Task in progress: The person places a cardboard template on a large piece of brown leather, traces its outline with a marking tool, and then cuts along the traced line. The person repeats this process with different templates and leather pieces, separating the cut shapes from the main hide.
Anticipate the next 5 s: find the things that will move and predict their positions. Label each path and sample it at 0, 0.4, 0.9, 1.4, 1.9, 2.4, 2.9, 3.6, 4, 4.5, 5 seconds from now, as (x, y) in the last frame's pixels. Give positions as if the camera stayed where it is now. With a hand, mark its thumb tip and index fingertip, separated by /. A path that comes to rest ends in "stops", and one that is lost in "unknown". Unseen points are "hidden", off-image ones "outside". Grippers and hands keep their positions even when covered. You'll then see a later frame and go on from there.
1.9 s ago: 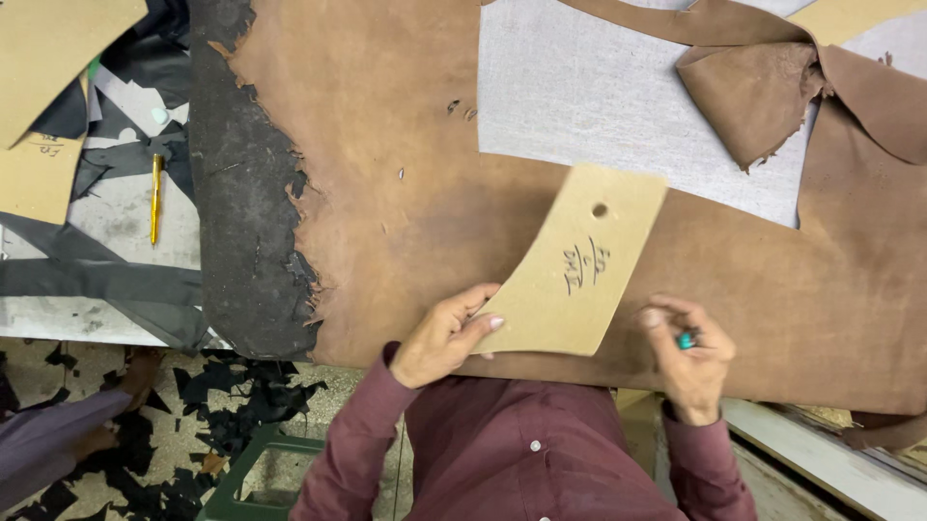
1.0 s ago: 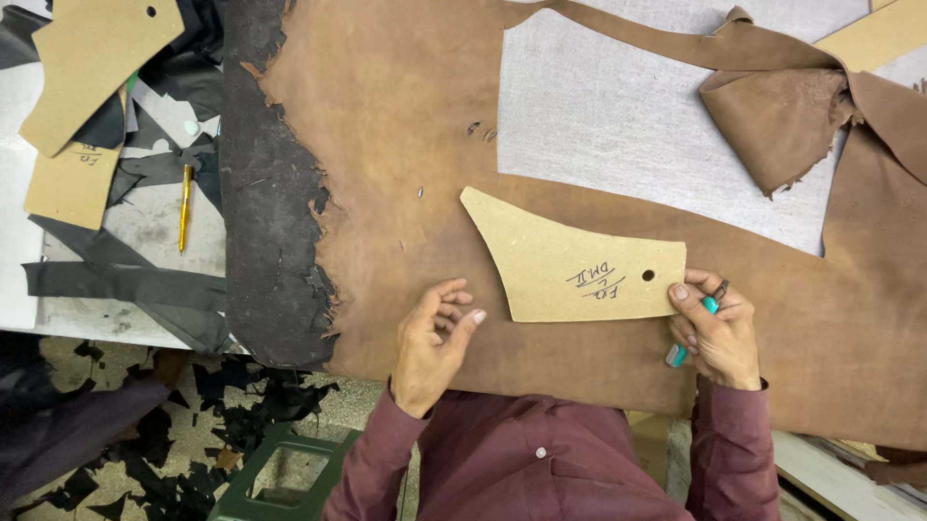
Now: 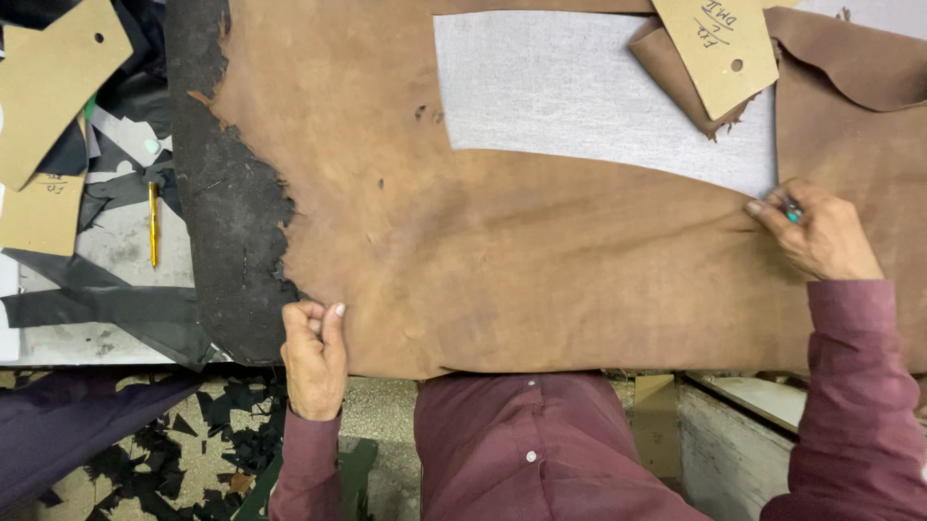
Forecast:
curved cardboard template with hole: (717, 41) (717, 41) (717, 41) (737, 88) (695, 110) (494, 196) (491, 171) (484, 161) stops
large brown leather hide: (543, 253) (598, 327) (620, 317) (588, 307) (576, 316) (553, 314) (553, 314) (553, 314) (553, 314) (582, 299) (566, 278)
teal-handled cutting knife: (792, 213) outside (751, 224) (749, 196) (722, 252) (586, 276) (586, 249) (580, 248) (582, 246) (624, 129) (599, 201)
left hand: (341, 310)/(326, 315) (478, 396)/(466, 386) (575, 292)/(527, 230) (467, 149)/(402, 80) (431, 252)/(394, 192) (421, 276)/(408, 239) (408, 248)/(402, 225) (387, 231)/(381, 209) (385, 234)/(385, 218) (391, 232)/(386, 221) (388, 240)/(390, 224)
right hand: (749, 205)/(771, 209) (882, 292)/(897, 311) (718, 199)/(725, 191) (719, 154)/(727, 155) (713, 205)/(719, 193) (581, 259)/(582, 226) (582, 241)/(575, 201) (577, 236)/(569, 200) (578, 233)/(571, 197) (604, 137)/(621, 119) (572, 193)/(580, 161)

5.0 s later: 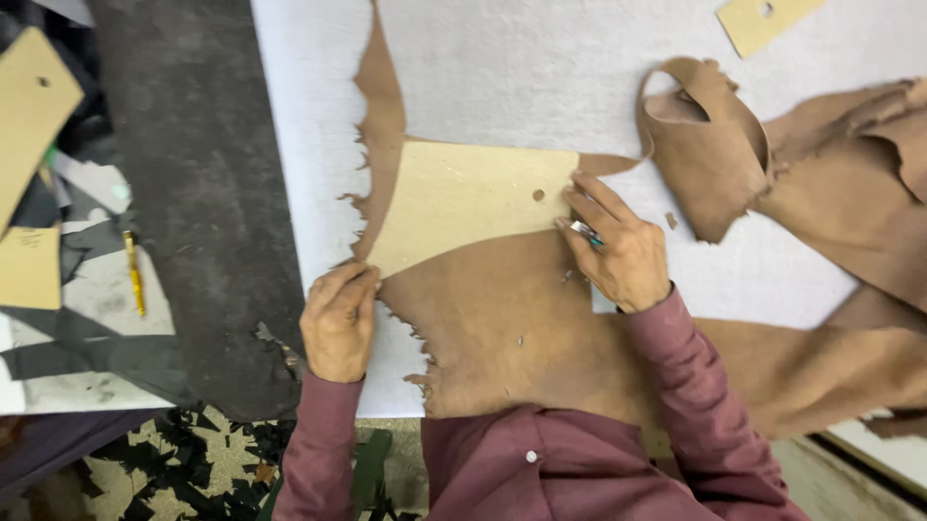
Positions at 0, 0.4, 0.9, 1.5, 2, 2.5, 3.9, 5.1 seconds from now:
curved cardboard template with hole: (466, 195) (462, 188) (464, 193) (466, 192) (464, 180) (460, 175) (464, 188) (472, 195)
teal-handled cutting knife: (589, 236) (595, 205) (608, 212) (604, 219) (607, 205) (598, 189) (592, 226) (582, 249)
left hand: (370, 284)/(370, 268) (369, 272)/(372, 256) (367, 274)/(356, 253) (364, 274)/(353, 251) (369, 259)/(370, 246) (358, 260)/(352, 240) (373, 273)/(369, 261) (404, 265)/(395, 231)
right hand: (561, 227)/(569, 193) (559, 219)/(565, 157) (568, 227)/(575, 167) (568, 231)/(578, 171) (568, 218)/(572, 160) (560, 201)/(576, 155) (559, 223)/(570, 188) (561, 235)/(572, 219)

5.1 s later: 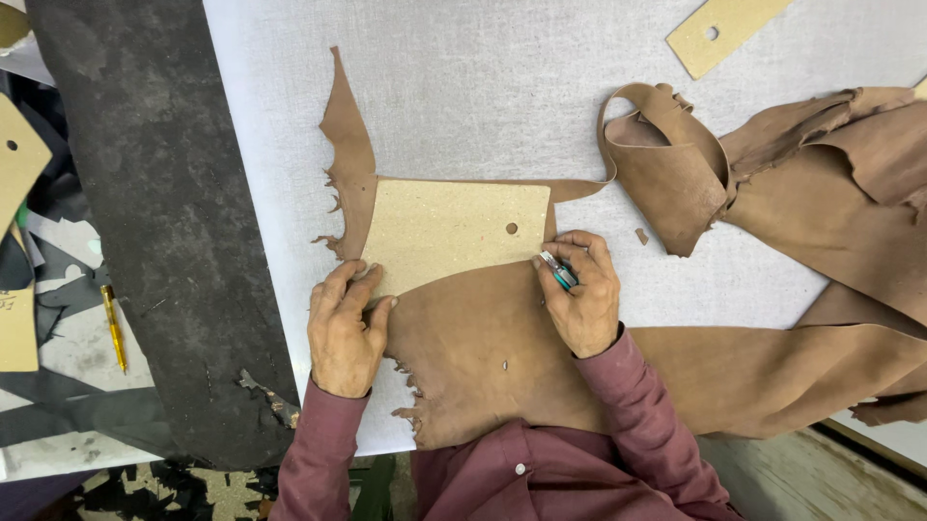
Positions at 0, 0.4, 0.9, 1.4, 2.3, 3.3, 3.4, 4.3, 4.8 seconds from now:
curved cardboard template with hole: (449, 229) (447, 227) (443, 223) (446, 222) (453, 217) (470, 213) (463, 215) (451, 212) (442, 224)
teal-handled cutting knife: (561, 274) (558, 269) (554, 262) (555, 259) (507, 339) (454, 286) (468, 283) (587, 263) (557, 189)
left hand: (387, 301)/(375, 269) (387, 299)/(376, 269) (384, 293)/(372, 262) (384, 294)/(371, 262) (362, 268)/(393, 242) (395, 252)/(441, 189) (391, 257)/(435, 193) (428, 259)/(465, 195) (476, 278)/(523, 193)
right hand: (539, 261)/(548, 245) (537, 257)/(546, 245) (537, 251)/(544, 242) (538, 250)/(547, 244) (499, 342)/(499, 322) (390, 327)/(370, 310) (405, 324)/(391, 309) (574, 259)/(586, 241) (553, 220)/(559, 190)

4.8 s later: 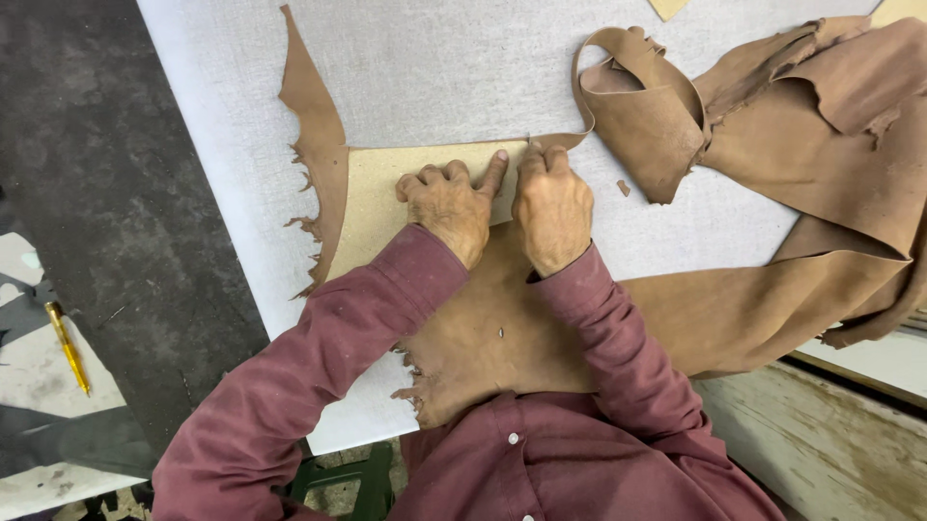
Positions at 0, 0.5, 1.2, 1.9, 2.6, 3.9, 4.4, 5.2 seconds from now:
curved cardboard template with hole: (417, 195) (417, 193) (413, 189) (443, 171) (422, 206) (415, 206) (426, 194) (408, 199)
teal-handled cutting knife: (533, 148) (528, 237) (459, 149) (364, 213) (400, 145) (497, 157) (722, 173) (501, 185)
ragged pointed leather offcut: hidden hidden hidden hidden hidden (320, 150) (320, 150) (185, 134)
left hand: (458, 248)/(498, 156) (452, 248)/(490, 157) (519, 285)/(452, 203) (530, 308)/(462, 257) (517, 313)/(451, 240) (502, 321)/(442, 231) (489, 320)/(435, 233) (242, 173)/(172, 136)
right hand: (531, 180)/(534, 149) (525, 259)/(529, 235) (465, 162)/(462, 146) (358, 280)/(327, 274) (383, 233)/(360, 231) (412, 167)/(391, 139) (636, 160)/(625, 145) (481, 217)/(481, 134)

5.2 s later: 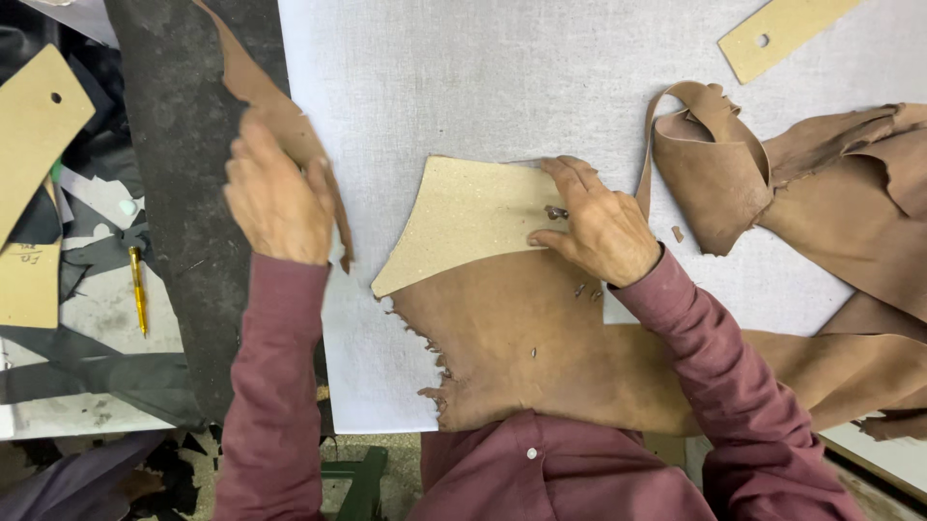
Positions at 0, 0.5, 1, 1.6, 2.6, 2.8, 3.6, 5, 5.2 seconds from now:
curved cardboard template with hole: (471, 213) (473, 211) (447, 40) (446, 80) stops
large brown leather hide: (587, 362) (587, 362) (587, 362) (585, 370) (578, 330) (587, 325) (587, 343) (602, 338) (570, 333)
teal-handled cutting knife: (561, 214) (671, 174) (680, 35) (662, 338) (626, 264) (645, 319) (652, 390) (794, 345) (798, 327)
curved brown leather panel: hidden (464, 219) outside hidden hidden hidden hidden (426, 55) (426, 55)
left hand: (328, 165)/(278, 123) (449, 223)/(442, 154) (399, 124)/(383, 69) (431, 302)/(414, 285) (414, 200)/(393, 163) (439, 285)/(398, 263) (410, 313)/(379, 290) (390, 183)/(370, 173) (292, 183)/(267, 169)
right hand: (535, 241)/(550, 164) (538, 193)/(545, 160) (575, 9)/outside (625, 313)/(642, 294) (613, 247)/(625, 222) (631, 300)/(644, 273) (635, 369)/(648, 342) (781, 324)/(810, 306) (789, 308)/(822, 287)

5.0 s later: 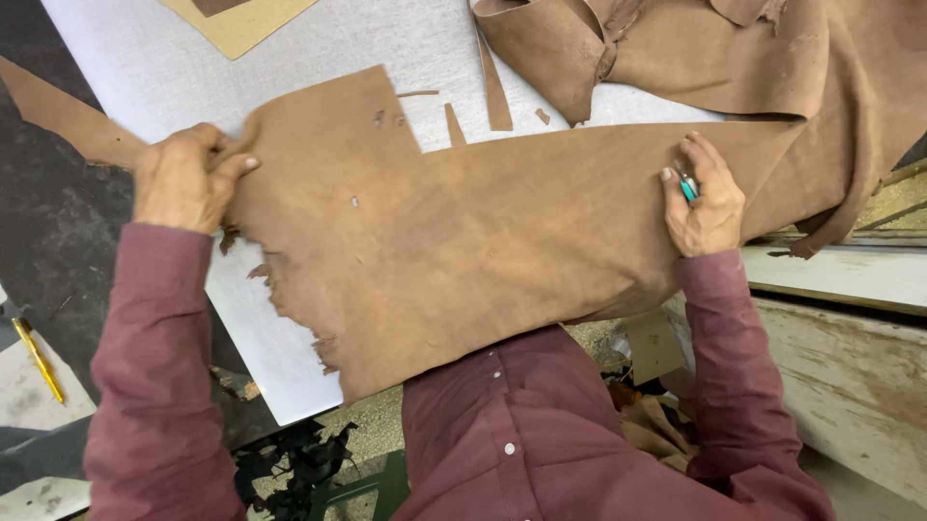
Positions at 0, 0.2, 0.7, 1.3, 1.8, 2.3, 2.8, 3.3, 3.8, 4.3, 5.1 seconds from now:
large brown leather hide: (492, 232) (450, 233) (441, 245) (462, 242) (439, 245) (487, 237) (529, 232) (543, 215) (575, 211) (553, 223) (518, 229)
teal-handled cutting knife: (687, 185) (685, 167) (695, 137) outside (621, 117) (702, 106) (717, 134) (637, 189) (640, 203) (653, 206) (660, 201)
left hand: (249, 160)/(227, 158) (141, 189)/(106, 181) (77, 258)/(52, 245) (476, 306)/(416, 238) (292, 312)/(191, 301) (375, 309)/(278, 274) (554, 287)/(495, 219) (491, 218)/(451, 174) (568, 229)/(507, 171) (490, 246)/(432, 192) (235, 347)/(197, 335)
right hand: (670, 171)/(686, 143) (673, 153)/(690, 121) (678, 126)/(693, 97) outside (593, 121)/(615, 92) (667, 127)/(694, 124) (699, 140)/(719, 124) (629, 180)/(627, 149) (633, 202)/(635, 162) (648, 192)/(647, 168) (654, 193)/(656, 163)

